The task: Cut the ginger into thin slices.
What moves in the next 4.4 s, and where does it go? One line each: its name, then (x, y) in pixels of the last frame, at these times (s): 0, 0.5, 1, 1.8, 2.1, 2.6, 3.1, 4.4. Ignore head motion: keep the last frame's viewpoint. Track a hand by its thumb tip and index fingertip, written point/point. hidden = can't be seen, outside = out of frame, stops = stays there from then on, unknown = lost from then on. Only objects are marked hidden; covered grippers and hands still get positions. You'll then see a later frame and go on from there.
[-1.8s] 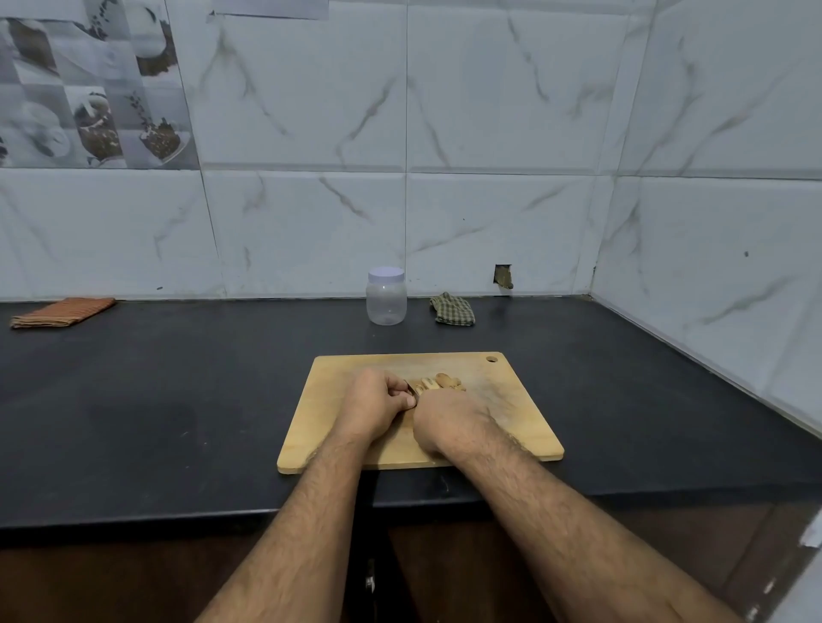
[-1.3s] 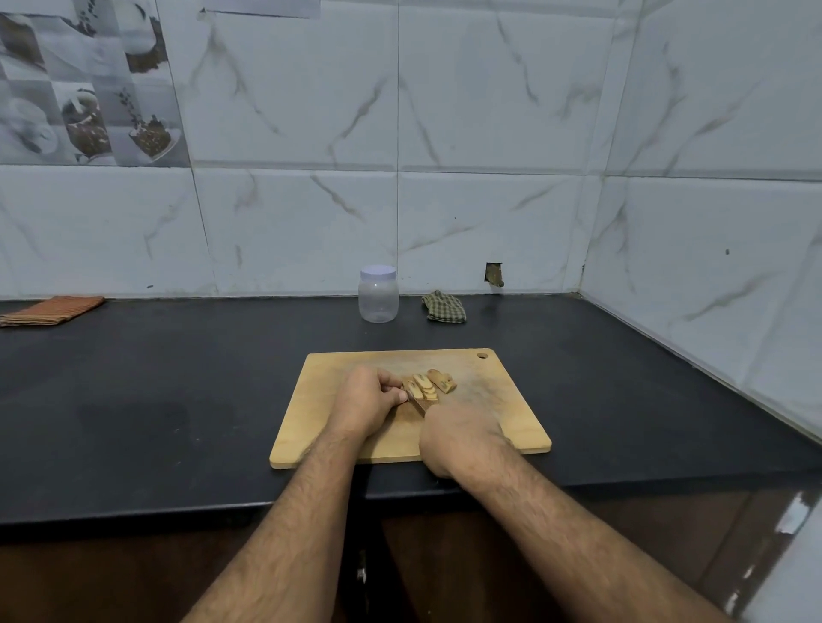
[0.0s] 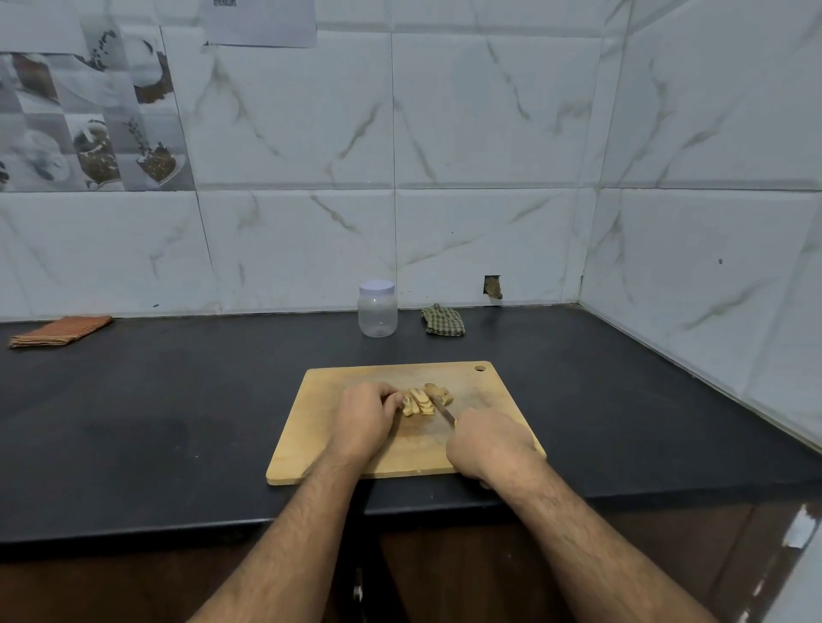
yellow-handled knife: (448, 416) (478, 412) (474, 416) (463, 416) (461, 416) (443, 410) (438, 400) (430, 397)
bunch of ginger slices: (415, 402) (427, 395) (390, 395) hidden hidden hidden hidden hidden
chunk of ginger: (439, 394) (439, 394) (439, 394) (430, 399) (431, 402) (424, 398) stops
left hand: (398, 390)/(399, 391) (445, 400)/(431, 393) (402, 400)/(397, 388) (423, 393)/(425, 373) (435, 389)/(433, 388) (423, 397)/(419, 386) (424, 405)/(416, 380) (422, 405)/(416, 379)
right hand: (467, 437)/(461, 444) (490, 425)/(482, 429) (487, 430)/(486, 448) (471, 429)/(470, 444) (470, 429)/(468, 442) (458, 427)/(455, 429) (453, 411)/(450, 408) (444, 419)/(443, 416)

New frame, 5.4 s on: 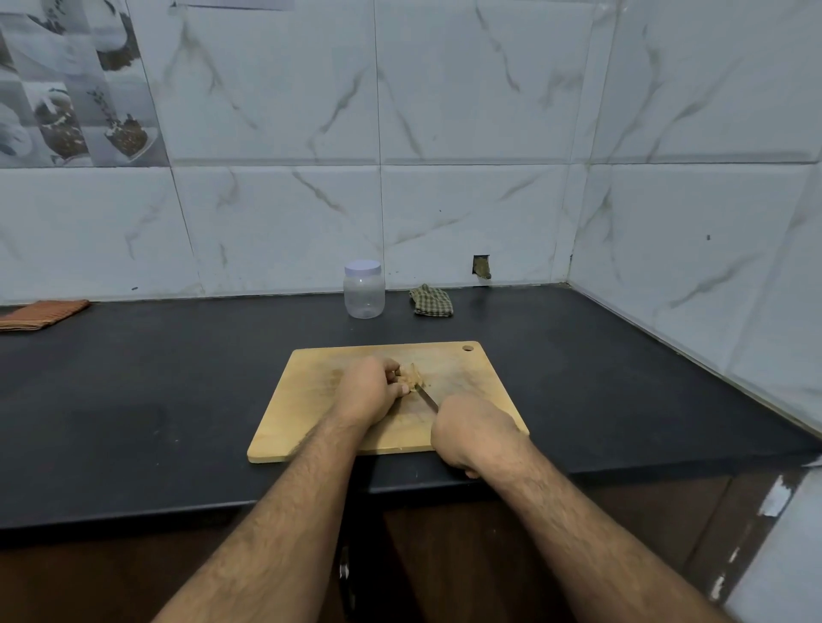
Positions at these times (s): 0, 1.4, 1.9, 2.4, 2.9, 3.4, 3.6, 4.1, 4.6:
yellow-handled knife: (432, 403) (435, 398) (419, 383) (410, 377) (418, 390) (434, 396) (422, 386) (415, 383) (412, 380)
left hand: (405, 386)/(399, 373) (406, 380)/(398, 357) (406, 385)/(407, 386) (403, 386)/(402, 390) (406, 385)/(404, 389) (408, 385)/(404, 380) (407, 387)/(404, 388) stops
right hand: (453, 432)/(448, 434) (452, 423)/(447, 421) (433, 397)/(432, 395) (427, 395)/(428, 395) (438, 420)/(437, 417) (456, 421)/(449, 421) (445, 408)/(437, 408) (432, 399)/(432, 402) (431, 394)/(431, 399)

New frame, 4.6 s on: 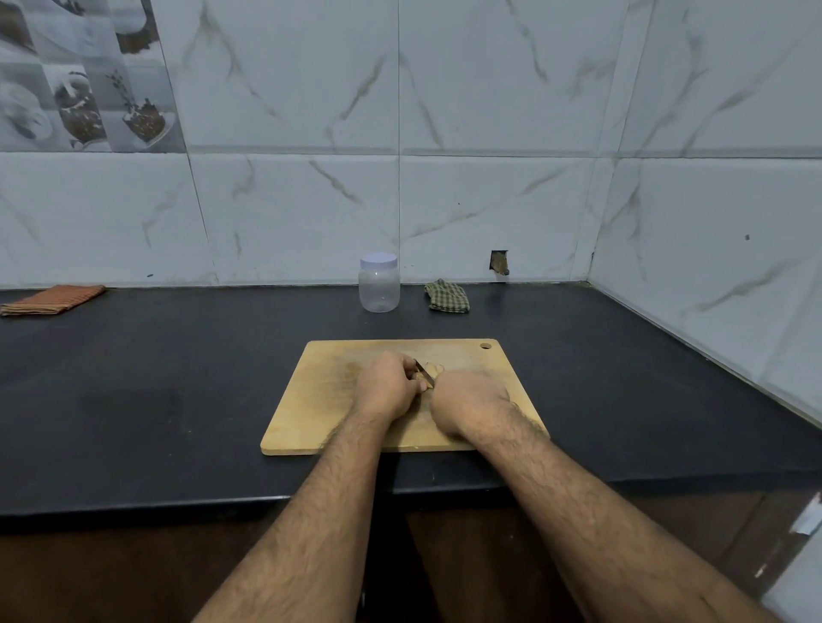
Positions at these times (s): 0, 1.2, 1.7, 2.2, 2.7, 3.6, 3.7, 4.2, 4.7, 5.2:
yellow-handled knife: (429, 378) (449, 389) (449, 383) (480, 367) (470, 373) (484, 410) (482, 409) (472, 403) (492, 422) (506, 418)
left hand: (422, 385)/(421, 388) (423, 380)/(423, 376) (424, 377)/(422, 369) (419, 372)/(422, 367) (449, 388)/(453, 386) (461, 398)/(465, 399) (461, 398)/(463, 401) (462, 399)/(462, 402) (459, 391)/(459, 395) (456, 391)/(462, 389)
right hand: (449, 393)/(448, 398) (469, 405)/(467, 411) (458, 397)/(458, 414) (481, 381)/(479, 394) (473, 394)/(482, 397) (499, 428)/(492, 440) (498, 428)/(489, 437) (495, 437)/(482, 433) (507, 451)/(500, 447) (517, 434)/(515, 451)

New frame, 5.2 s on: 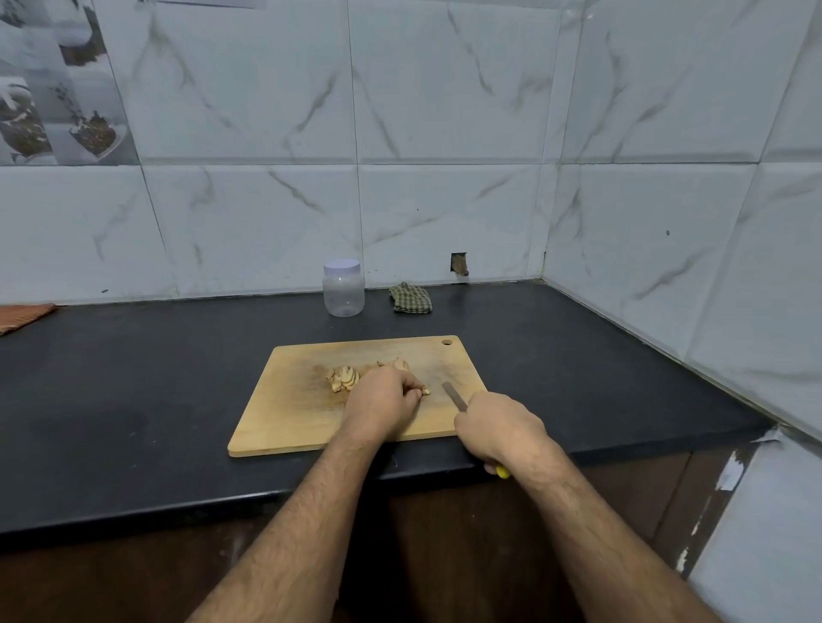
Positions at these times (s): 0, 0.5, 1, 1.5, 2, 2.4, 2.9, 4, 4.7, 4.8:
yellow-handled knife: (461, 405) (441, 413) (473, 396) (457, 385) (430, 387) (422, 392) (413, 399) (428, 400) stops
left hand: (417, 384)/(423, 383) (397, 373)/(406, 371) (381, 360)/(385, 356) (374, 362)/(372, 353) (390, 377)/(394, 375) (393, 384)/(393, 381) (396, 393)/(396, 391) (400, 391)/(396, 389) (387, 382)/(401, 379) (392, 385)/(401, 384)
right hand: (472, 419)/(471, 435) (444, 417)/(448, 430) (492, 410)/(489, 424) (472, 401)/(469, 420) (429, 394)/(438, 413) (433, 404)/(434, 422) (428, 413)/(427, 420) (444, 424)/(438, 419) (447, 417)/(449, 435) (443, 420)/(443, 435)

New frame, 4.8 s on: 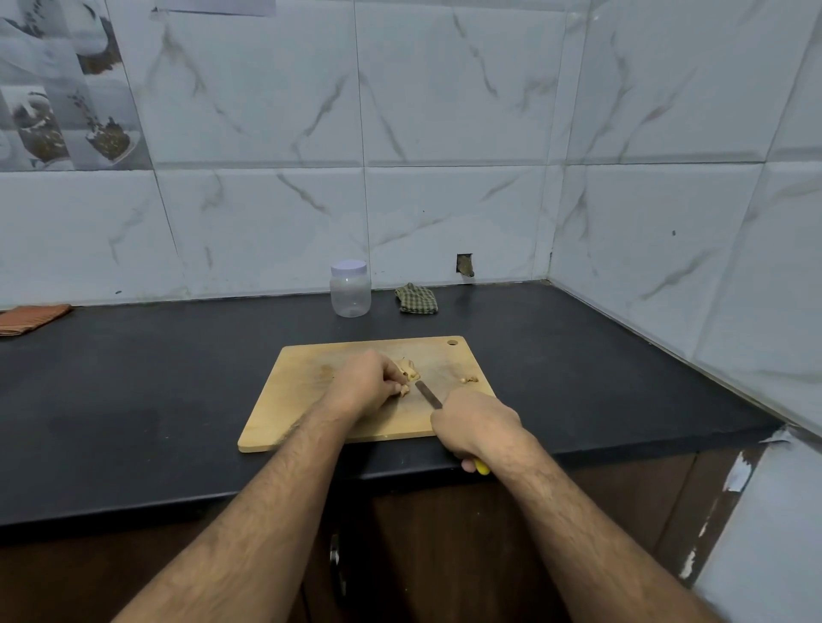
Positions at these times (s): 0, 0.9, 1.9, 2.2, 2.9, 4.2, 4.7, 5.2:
yellow-handled knife: (435, 403) (423, 401) (428, 387) (426, 386) (419, 400) (411, 404) (403, 401) (401, 402)
left hand: (398, 384)/(407, 383) (404, 387)/(407, 389) (385, 365)/(382, 357) (392, 362)/(391, 366) (389, 379)/(380, 395) (385, 395)/(386, 393) stops
right hand: (449, 418)/(449, 433) (438, 417)/(438, 432) (432, 396)/(436, 414) (433, 395)/(436, 412) (426, 410)/(428, 424) (419, 419)/(421, 435) (414, 414)/(417, 429) (410, 413)/(417, 426)

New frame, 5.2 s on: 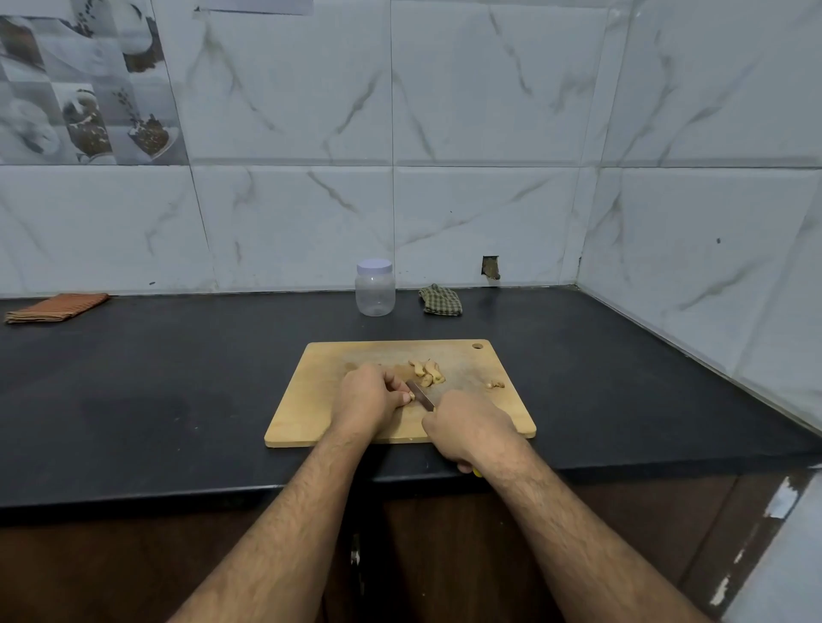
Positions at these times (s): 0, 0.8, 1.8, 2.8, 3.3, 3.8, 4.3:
yellow-handled knife: (428, 405) (421, 402) (426, 408) (423, 406) (428, 418) (438, 420) (486, 401)
left hand: (408, 394)/(407, 397) (407, 392)/(406, 396) (408, 394)/(408, 396) (406, 394)/(406, 397) (406, 389)/(403, 399) (406, 392)/(404, 398) (434, 383)/(438, 389)
right hand: (437, 416)/(443, 431) (434, 418)/(430, 421) (439, 425)/(437, 430) (435, 421)/(435, 422) (444, 442)/(445, 444) (450, 434)/(452, 456) (489, 412)/(487, 428)

